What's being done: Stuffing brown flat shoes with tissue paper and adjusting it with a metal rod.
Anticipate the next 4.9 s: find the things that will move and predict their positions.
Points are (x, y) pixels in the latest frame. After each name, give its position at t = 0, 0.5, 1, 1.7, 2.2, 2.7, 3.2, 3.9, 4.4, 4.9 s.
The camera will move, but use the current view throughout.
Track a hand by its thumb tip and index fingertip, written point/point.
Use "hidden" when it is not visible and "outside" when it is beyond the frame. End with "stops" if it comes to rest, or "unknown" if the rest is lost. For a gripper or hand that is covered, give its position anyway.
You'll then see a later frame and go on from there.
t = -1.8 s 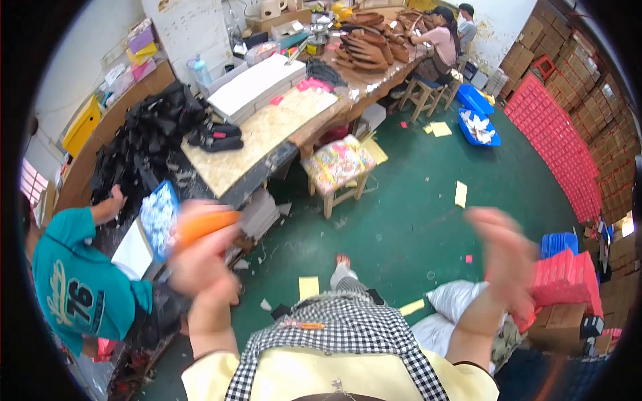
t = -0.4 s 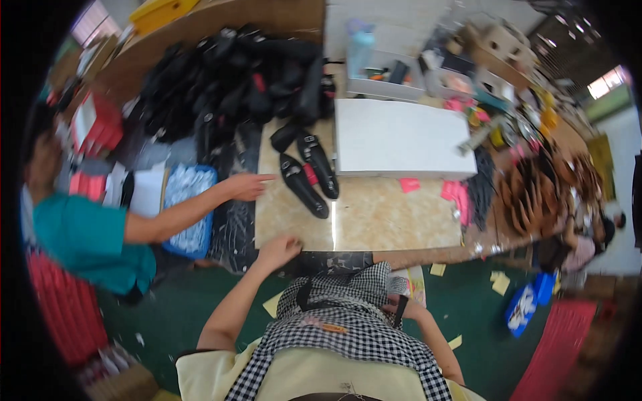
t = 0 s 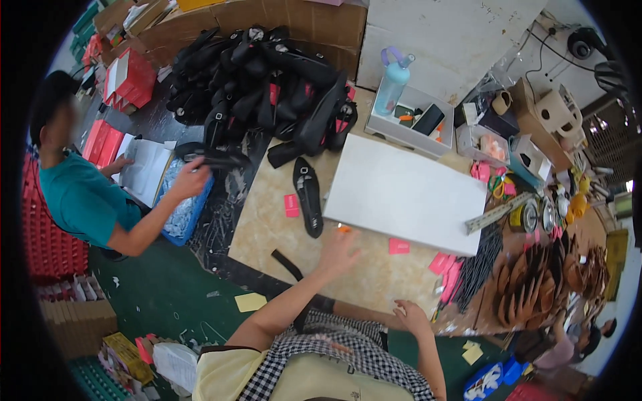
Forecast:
black buckled flat shoe: (308, 195) (281, 185) (260, 12) (267, 31) (267, 31) (267, 31) hidden hidden hidden hidden
black buckled heeled shoe: (322, 115) (322, 115) (323, 116) (270, 86) (287, 94) (301, 108) hidden hidden hidden hidden
black buckled shoe: hidden hidden hidden (312, 129) (298, 131) (303, 146) hidden hidden hidden hidden
brown flat shoe: hidden hidden hidden hidden hidden hidden hidden (512, 306) (516, 300) (495, 300)
left hand: (352, 243)/(347, 224) (287, 201)/(274, 176) (247, 40)/(252, 14) (300, 146)/(305, 128) (292, 149)/(296, 129) (313, 184)/(321, 183) (325, 328)/(326, 332) (312, 306)/(307, 305) (337, 318)/(328, 314) (399, 324)/(401, 318)
right hand: (395, 310)/(396, 301) (412, 262)/(409, 252) (333, 109)/(351, 112) (262, 88)/(303, 78) (277, 97)/(313, 85) (377, 271)/(360, 264) (399, 338)/(396, 336) (391, 335)/(389, 331) (513, 315)/(525, 309) (490, 318)/(494, 315)

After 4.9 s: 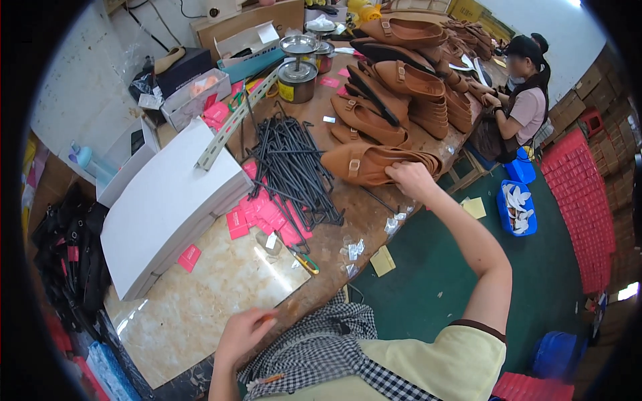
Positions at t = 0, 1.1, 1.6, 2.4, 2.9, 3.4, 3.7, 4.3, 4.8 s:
brown flat shoe: (373, 163) (199, 350) (196, 338) (181, 323) (160, 326) stops
brown flat shoe: hidden (245, 278) (254, 289) (248, 278) (244, 281) (244, 281) (236, 280) (235, 279) (201, 298)
white tissue sheet: hidden (155, 216) (155, 216) (155, 216) (151, 219) (226, 318) (239, 271) (231, 266) (216, 272)
pink paper tag: (190, 258) (190, 258) (204, 250) (244, 237) stops
left hand: (275, 323)/(276, 313) (193, 346)/(190, 339) (208, 344)/(183, 338) (200, 325)/(185, 312) (158, 215)/(152, 204) (216, 310)/(201, 295) (261, 311)/(254, 300) (289, 324)/(279, 326) (197, 243)/(190, 238)
right hand: (398, 182)/(395, 174) (242, 309)/(246, 301) (209, 249)/(205, 238) (271, 279)/(262, 264) (274, 275)/(270, 240) (239, 306)/(223, 272) (253, 289)/(237, 268) (239, 259)/(230, 233) (254, 261)/(253, 235)

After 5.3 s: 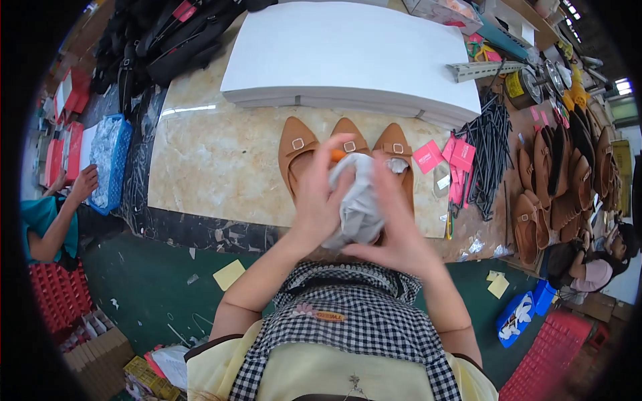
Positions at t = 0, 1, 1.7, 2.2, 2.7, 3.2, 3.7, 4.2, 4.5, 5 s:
brown flat shoe: (298, 158) (298, 158) (298, 158) (298, 158) (281, 164) (291, 164) (303, 181) (310, 183) (312, 148) (312, 149)
brown flat shoe: (347, 138) (347, 178) (353, 177) stops
white tissue sheet: (354, 200) (345, 158) (351, 157) stops
white tissue sheet: (349, 50) (349, 50) (347, 47) (428, 199) (315, 179) (286, 173) (295, 162) (314, 156) (310, 122) (313, 127)
thin dark rod: hidden hidden hidden hidden hidden hidden hidden hidden (397, 183) (335, 156)
left hand: (353, 174)/(353, 152) (369, 249)/(351, 246) (351, 51)/(352, 24) (406, 260)/(409, 248) (289, 167)/(304, 155) (340, 238)/(334, 233) (291, 210)/(283, 192) (275, 190)/(316, 187) (286, 164)/(315, 156) (282, 179)/(312, 159)
right hand: (364, 213)/(377, 158) (353, 160)/(360, 130) (405, 194)/(435, 151) (440, 177)/(413, 167) (328, 174)/(323, 137) (291, 188)/(287, 163) (435, 154)/(439, 145) (492, 163)/(489, 166) (405, 194)/(406, 176) (348, 188)/(345, 174)

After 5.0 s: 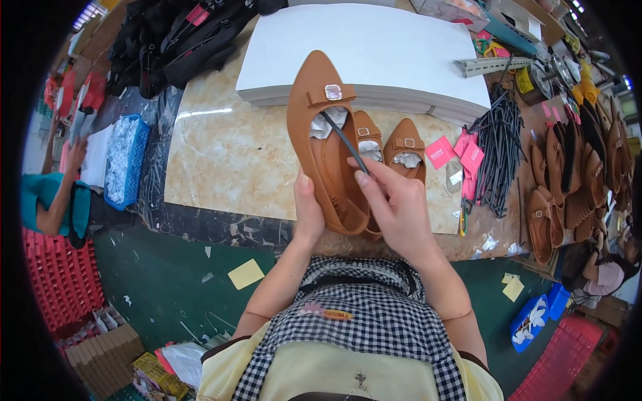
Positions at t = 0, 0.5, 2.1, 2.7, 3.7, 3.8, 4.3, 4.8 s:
brown flat shoe: (327, 143) (304, 172) (264, 178) (264, 178) (264, 178) (264, 178) (264, 178) (258, 181)
brown flat shoe: (369, 155) (369, 155) (345, 166) (308, 179) (308, 179) (308, 179) (308, 179) (300, 167)
brown flat shoe: (405, 165) (405, 165) (405, 165) (407, 181) (349, 151) (350, 155) (371, 178) (338, 212)
white tissue sheet: (406, 159) (406, 159) (406, 159) (409, 159) (352, 125) (356, 127) (378, 138) hidden
white tissue sheet: (369, 150) (369, 150) (346, 129) (320, 146) hidden hidden hidden hidden
white tissue sheet: (328, 122) (300, 136) (271, 156) stops
thin dark rod: (346, 143) (304, 184) (254, 188) (254, 188) (254, 188) (254, 188) (254, 188) (248, 198)
thin dark rod: hidden hidden (350, 163) (294, 186) (294, 186) (294, 186) (294, 186) (312, 165)
thin dark rod: hidden hidden hidden hidden (372, 161) (375, 160) (377, 194) (333, 221)
left hand: (298, 171)/(328, 154) (278, 182)/(313, 178) (320, 184)/(348, 172) (388, 187)/(376, 158) (338, 169)/(341, 151) (336, 170)/(344, 154) (352, 178)/(368, 169) (313, 212)/(309, 177)
right hand: (360, 178)/(358, 164) (413, 180)/(416, 164) (355, 192)/(360, 178) (478, 187)/(484, 193) (387, 203)/(382, 183) (387, 200)/(383, 182) (385, 210)/(391, 183) (422, 209)/(424, 192)

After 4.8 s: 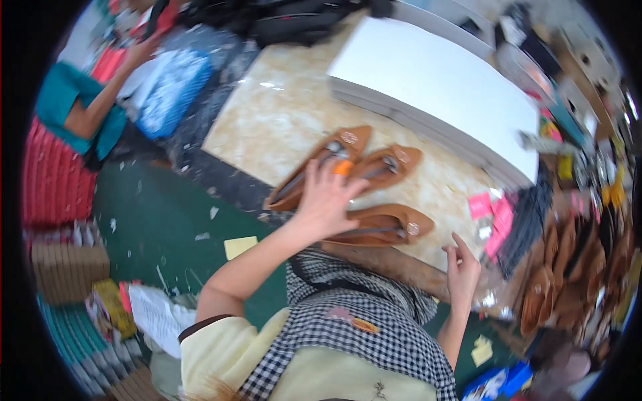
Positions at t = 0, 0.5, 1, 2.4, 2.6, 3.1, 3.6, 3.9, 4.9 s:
brown flat shoe: (313, 168) (206, 100) (225, 95) (191, 119) stops
brown flat shoe: (373, 172) (240, 88) hidden hidden hidden (224, 94) stops
brown flat shoe: (376, 226) (257, 112) (246, 110) (229, 104) stops
brown flat shoe: (535, 301) (535, 301) (536, 300) (391, 202) (402, 199) (407, 188) stops
brown flat shoe: hidden hidden hidden (564, 248) (555, 248) (442, 212) (426, 205) stops
white tissue sheet: hidden hidden hidden (455, 102) (455, 102) (448, 90) (444, 86) (447, 86) (483, 213)
left hand: (352, 217)/(362, 183) (234, 114)/(232, 103) (222, 74)/(223, 67) (355, 181)/(355, 182) (357, 173)/(337, 145) (441, 88)/(446, 65) (440, 88)/(445, 66) (442, 85)/(446, 61) (455, 208)/(457, 197)
right hand: (449, 248)/(454, 233) (468, 261)/(473, 248) (523, 306)/(537, 299) (563, 242)/(567, 240) (559, 238)/(564, 230) (448, 202)/(458, 181) (475, 213)/(501, 191) (486, 222)/(508, 201) (462, 226)/(480, 200)

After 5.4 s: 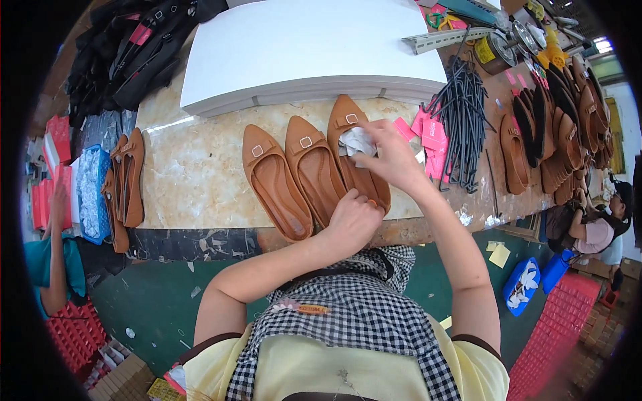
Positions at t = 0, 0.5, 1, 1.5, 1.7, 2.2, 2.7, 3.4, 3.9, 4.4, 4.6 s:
brown flat shoe: (277, 183) (277, 183) (277, 183) (277, 183) (277, 183) (277, 183) (277, 183) (265, 178) (269, 182) (281, 164) (292, 154)
brown flat shoe: (315, 170) (315, 170) (315, 170) (310, 169) (321, 173) (311, 152) (316, 212) stops
white tissue sheet: (313, 42) (308, 38) (395, 190) (345, 167) (318, 159) hidden hidden hidden hidden (315, 154) (315, 154)
white tissue sheet: hidden hidden hidden (310, 42) (310, 42) (310, 42) (367, 116) (303, 138) (273, 169) (273, 148) (283, 133)
left hand: (377, 222)/(371, 217) (321, 42)/(314, 18) (387, 217)/(385, 198) (340, 209)/(334, 202) (362, 246)/(350, 235) (360, 172)/(339, 161) (381, 147)/(372, 137) (294, 202)/(296, 201) (323, 233)/(314, 232) (262, 191)/(273, 177) (260, 180)/(297, 173)
right hand: (360, 149)/(361, 123) (388, 169)/(395, 144) (391, 190)/(382, 147) (345, 173)/(345, 148) (320, 168)/(309, 147) (331, 149)/(333, 118) (411, 155)/(407, 138) (297, 159)/(290, 140) (271, 163)/(272, 133) (342, 138)/(358, 110) (444, 152)/(453, 160)

